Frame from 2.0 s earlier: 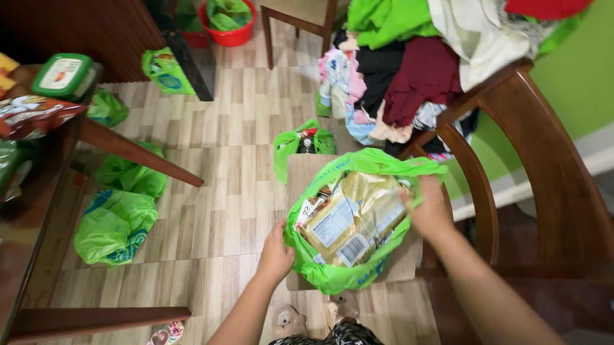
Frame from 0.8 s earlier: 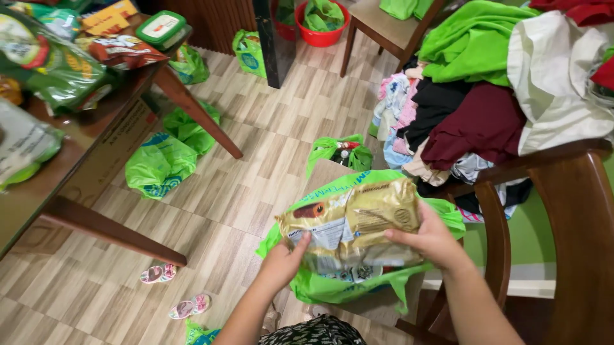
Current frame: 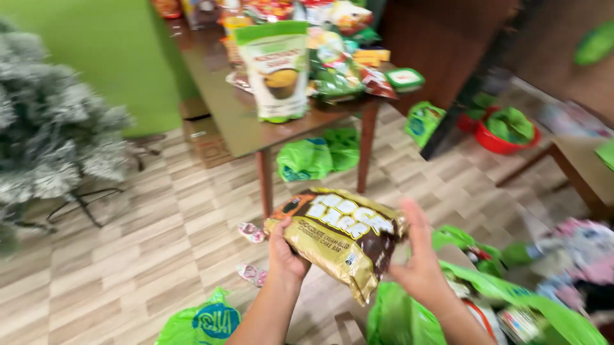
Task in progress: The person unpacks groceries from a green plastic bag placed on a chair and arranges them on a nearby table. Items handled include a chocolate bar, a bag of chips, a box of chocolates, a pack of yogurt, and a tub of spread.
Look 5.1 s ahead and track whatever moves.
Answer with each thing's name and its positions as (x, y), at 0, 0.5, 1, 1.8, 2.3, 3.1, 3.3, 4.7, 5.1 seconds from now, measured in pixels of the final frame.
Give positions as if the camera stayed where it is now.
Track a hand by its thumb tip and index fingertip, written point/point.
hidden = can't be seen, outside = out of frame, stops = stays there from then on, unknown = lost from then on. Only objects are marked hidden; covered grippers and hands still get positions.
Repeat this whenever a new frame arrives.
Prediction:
gold Fudgee Barr pack: (336, 235) (255, 171) (262, 147) (256, 147) stops
orange Nagaraya cracker nuts bag: hidden hidden hidden outside outside outside outside (339, 173) (359, 134)
left hand: (290, 219)/(304, 206) (223, 155)/(225, 150) (246, 136)/(232, 130) (415, 259)/(429, 254) outside outside (488, 329)/(489, 342) (322, 164)/(327, 163) (344, 132)/(345, 132)
right hand: (382, 257)/(407, 202) (301, 182)/(297, 185) (298, 163)/(312, 152) (484, 327)/(483, 320) outside outside outside (373, 194)/(363, 189) (384, 158)/(380, 154)

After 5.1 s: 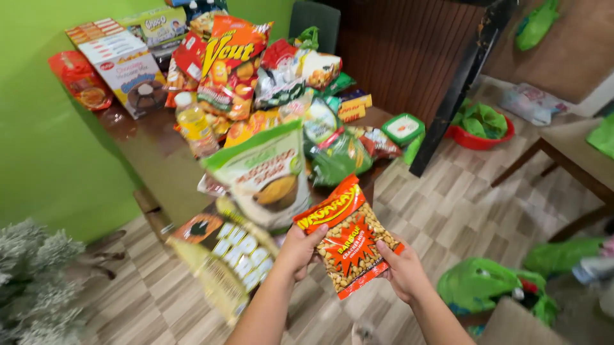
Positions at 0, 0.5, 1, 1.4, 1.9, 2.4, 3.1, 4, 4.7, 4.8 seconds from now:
orange Nagaraya cracker nuts bag: (347, 237) (395, 122) (364, 128) stops
red Nescafe sachet pack: outside outside outside outside outside outside outside outside (404, 290) (386, 258)
left hand: (326, 227)/(326, 220) (336, 193)/(330, 188) (333, 198)/(331, 194) (349, 217)/(349, 213) outside outside outside outside (399, 285)/(392, 275) (377, 259)/(375, 248)
right hand: (380, 244)/(374, 234) (416, 135)/(415, 129) (374, 139)/(375, 141) (410, 188)/(407, 184) outside outside outside outside (433, 315)/(412, 298) (415, 276)/(395, 266)

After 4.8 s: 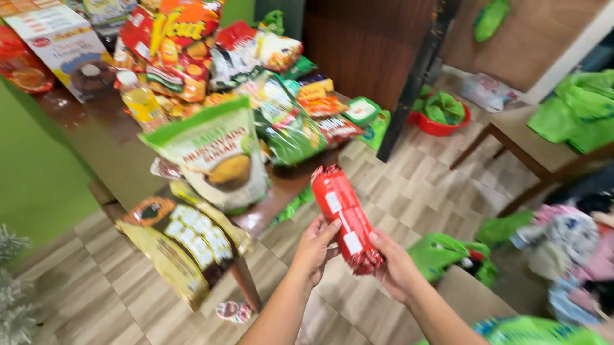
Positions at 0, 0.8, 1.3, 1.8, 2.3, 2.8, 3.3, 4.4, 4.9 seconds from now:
green plastic grocery bag: (537, 333) (537, 333) (537, 333) (537, 333) outside outside outside outside outside
red Nescafe sachet pack: (345, 219) (276, 131) (280, 154) stops
left hand: (339, 222)/(339, 214) (301, 190)/(292, 180) (351, 211)/(352, 202) outside outside outside/(506, 342) outside/(486, 334) outside (482, 342)/outside
right hand: (373, 235)/(358, 230) (288, 155)/(296, 138) (362, 199)/(360, 193) outside outside outside outside outside outside

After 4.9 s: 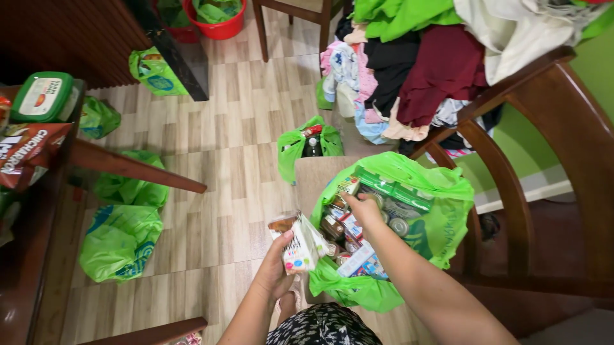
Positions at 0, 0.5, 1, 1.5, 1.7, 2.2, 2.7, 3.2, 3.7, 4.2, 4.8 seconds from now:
bunch of small Nutriboost milk cartons: (300, 244) (299, 245) (303, 246) (304, 249) (305, 251) (311, 254) (315, 249) (207, 294) outside outside outside
small Nutriboost milk carton: (346, 190) (367, 205) (372, 223) (375, 222) (373, 223) (400, 223) (388, 245) (265, 259) (58, 327) outside outside
left hand: (289, 232)/(307, 230) (294, 232)/(304, 229) (298, 232)/(306, 228) (299, 236)/(307, 233) (299, 238)/(310, 236) (304, 240)/(321, 237) (277, 249)/(310, 227) (157, 313)/(201, 264) outside outside outside
right hand: (346, 197)/(359, 199) (377, 205)/(373, 208) (372, 223)/(371, 224) (374, 223)/(377, 227) (373, 226)/(375, 234) (404, 227)/(394, 225) (399, 244)/(364, 233) (286, 243)/(271, 236) (125, 296)/(125, 263) (39, 269)/(34, 240) (31, 271)/(33, 250)

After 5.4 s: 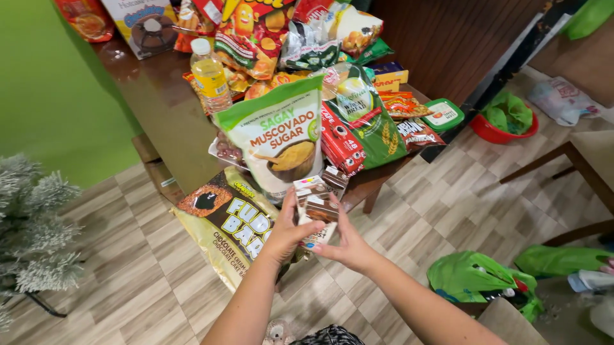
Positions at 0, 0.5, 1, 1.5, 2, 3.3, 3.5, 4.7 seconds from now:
bunch of small Nutriboost milk cartons: (316, 209) (332, 210) (331, 206) (319, 199) (336, 193) (332, 177) (349, 180) hidden
small Nutriboost milk carton: (335, 179) (335, 179) (335, 179) (335, 179) (348, 183) (355, 191) (358, 189) (368, 180)
left hand: (324, 226)/(311, 184) (333, 242)/(320, 180) (325, 228)/(328, 177) (338, 236)/(324, 197) (345, 212)/(332, 180) (305, 171)/(323, 177) (321, 172)/(336, 177) (342, 182)/(356, 154)
right hand: (320, 249)/(330, 203) (319, 247)/(350, 201) (316, 238)/(352, 199) (336, 228)/(361, 198) (355, 205)/(364, 190) (343, 203)/(364, 178) (352, 198)/(369, 173) (356, 196)/(372, 182)

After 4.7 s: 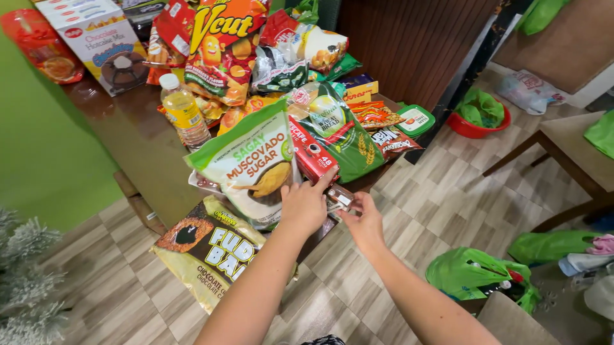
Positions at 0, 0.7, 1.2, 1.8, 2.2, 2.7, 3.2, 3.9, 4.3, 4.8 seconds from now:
gold Fudgee Barr pack: (213, 251) (213, 251) (213, 251) (244, 265) (222, 247) stops
small Nutriboost milk carton: (341, 198) (324, 193) (312, 198) stops
small Nutriboost milk carton: hidden hidden hidden hidden hidden hidden outside outside outside (442, 309)
colorful blue and red candy multipack: hidden hidden hidden hidden outside outside outside outside outside (544, 328)
left hand: (321, 201)/(331, 171) (317, 188)/(319, 152) (298, 247)/(286, 222) (246, 234)/(215, 212) (280, 259)/(275, 237) outside outside outside outside (457, 327)/(431, 287)
right hand: (337, 212)/(352, 195) (325, 210)/(325, 188) (330, 214)/(338, 188) (322, 211)/(333, 203) (330, 245)/(337, 232) outside outside outside outside outside/(602, 333)

